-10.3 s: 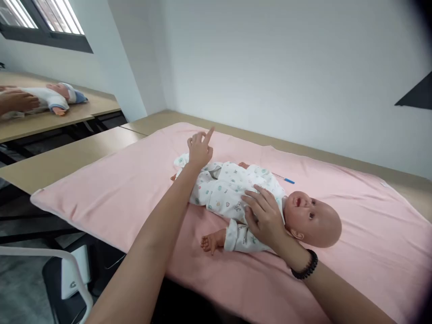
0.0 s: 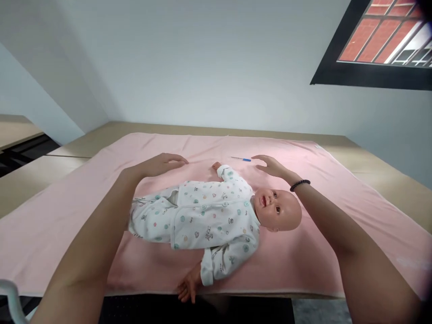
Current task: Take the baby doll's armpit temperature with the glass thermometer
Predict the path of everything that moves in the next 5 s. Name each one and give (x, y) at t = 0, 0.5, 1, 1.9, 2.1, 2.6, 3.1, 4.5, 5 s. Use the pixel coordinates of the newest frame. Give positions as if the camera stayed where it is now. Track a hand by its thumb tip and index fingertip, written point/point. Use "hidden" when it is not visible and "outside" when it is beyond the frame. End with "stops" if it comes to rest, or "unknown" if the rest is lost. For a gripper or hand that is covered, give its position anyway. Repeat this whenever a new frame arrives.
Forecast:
glass thermometer with blue end: (242, 158) (244, 162) (277, 91) (239, 156) (266, 182) (234, 158) (245, 145) (214, 140) (212, 145)
left hand: (189, 168)/(185, 162) (202, 192)/(201, 189) (199, 183)/(199, 184) (69, 107)/(79, 108) (97, 113)/(100, 113) (153, 131)/(154, 133) (176, 143)/(180, 144) (178, 145)/(185, 139) (178, 147)/(182, 148)
right hand: (256, 166)/(251, 159) (247, 162)/(247, 161) (315, 111)/(321, 102) (257, 146)/(260, 147) (266, 141)/(265, 145) (262, 134)/(262, 139) (277, 128)/(277, 132) (256, 143)/(260, 136) (258, 141)/(257, 144)

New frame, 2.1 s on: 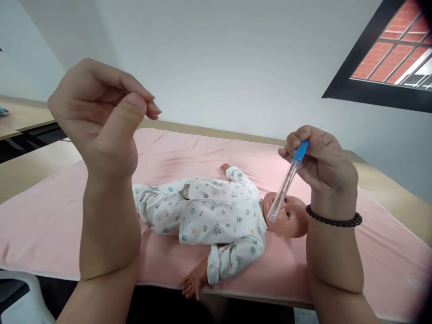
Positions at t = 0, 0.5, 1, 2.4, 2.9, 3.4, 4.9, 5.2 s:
glass thermometer with blue end: (288, 180) (255, 156) (269, 144) (246, 134) (243, 139) (241, 138) (268, 174) (268, 174)
white patterned baby shirt: (222, 214) (222, 214) (222, 214) (222, 214) (222, 214) (222, 214) (227, 223) (227, 223)
left hand: (150, 97)/(154, 98) (193, 119)/(192, 122) (208, 134)/(211, 135) (214, 134)/(220, 130) (212, 137)/(217, 138) (213, 135)/(218, 135) (247, 194)/(247, 198) (244, 197)/(244, 199)
right hand: (290, 141)/(288, 145) (286, 134)/(283, 140) (303, 129)/(301, 134) (283, 141)/(289, 134) (287, 139)/(284, 142) (277, 147)/(279, 142) (257, 199)/(254, 203) (258, 198)/(260, 205)

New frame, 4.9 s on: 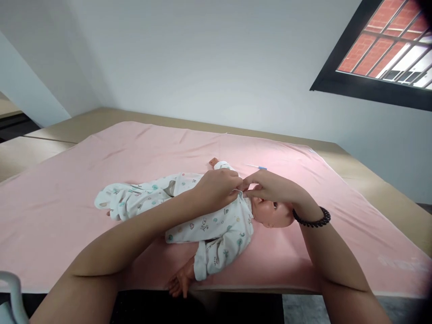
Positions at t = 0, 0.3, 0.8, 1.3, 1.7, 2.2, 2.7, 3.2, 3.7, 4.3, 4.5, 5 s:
left hand: (236, 189)/(235, 193) (232, 192)/(232, 194) (222, 200)/(220, 201) (219, 194)/(212, 204) (222, 187)/(221, 196) (216, 188)/(213, 200) (210, 194)/(214, 192) (205, 192)/(205, 198) (198, 190)/(190, 198) (200, 193)/(192, 201) (198, 196)/(190, 203) (195, 196)/(187, 206)
right hand: (245, 194)/(243, 198) (246, 193)/(249, 200) (252, 189)/(243, 185) unknown

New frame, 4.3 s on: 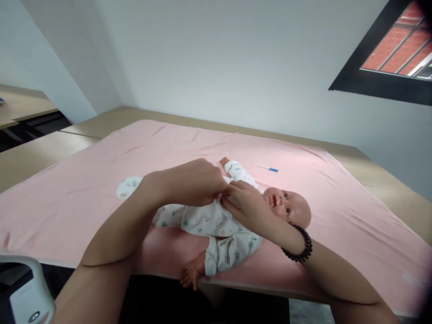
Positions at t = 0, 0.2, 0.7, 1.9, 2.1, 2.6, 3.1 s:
white patterned baby shirt: (221, 215) (221, 215) (221, 216) (221, 215) (222, 214) (223, 237) (223, 236)
left hand: (212, 189)/(205, 196) (210, 192)/(203, 198) (207, 191)/(201, 200) (201, 196)/(200, 203) (199, 196)/(198, 204) (189, 238)/(203, 238) (191, 208)/(188, 212)
right hand: (223, 198)/(221, 200) (223, 200)/(223, 203) (225, 201)/(230, 204) (240, 217)/(247, 212) (252, 209)/(262, 214) (263, 248)/(251, 240) (260, 215)/(273, 222)

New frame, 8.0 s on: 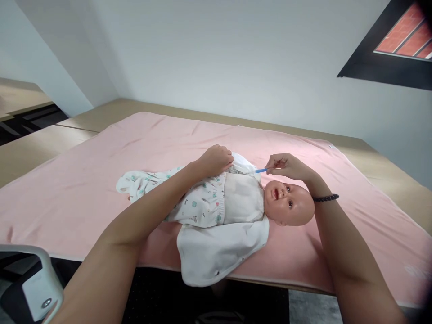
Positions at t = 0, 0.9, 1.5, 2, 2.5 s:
glass thermometer with blue end: (254, 172) (245, 175) stops
left hand: (232, 164)/(226, 168) (234, 161)/(236, 154) (231, 155)/(223, 166) (233, 160)/(220, 167) (213, 158)/(213, 160)
right hand: (268, 173)/(269, 173) (262, 179)/(251, 177) (264, 182)/(248, 178) (262, 174)/(250, 166) (265, 174)/(251, 166)

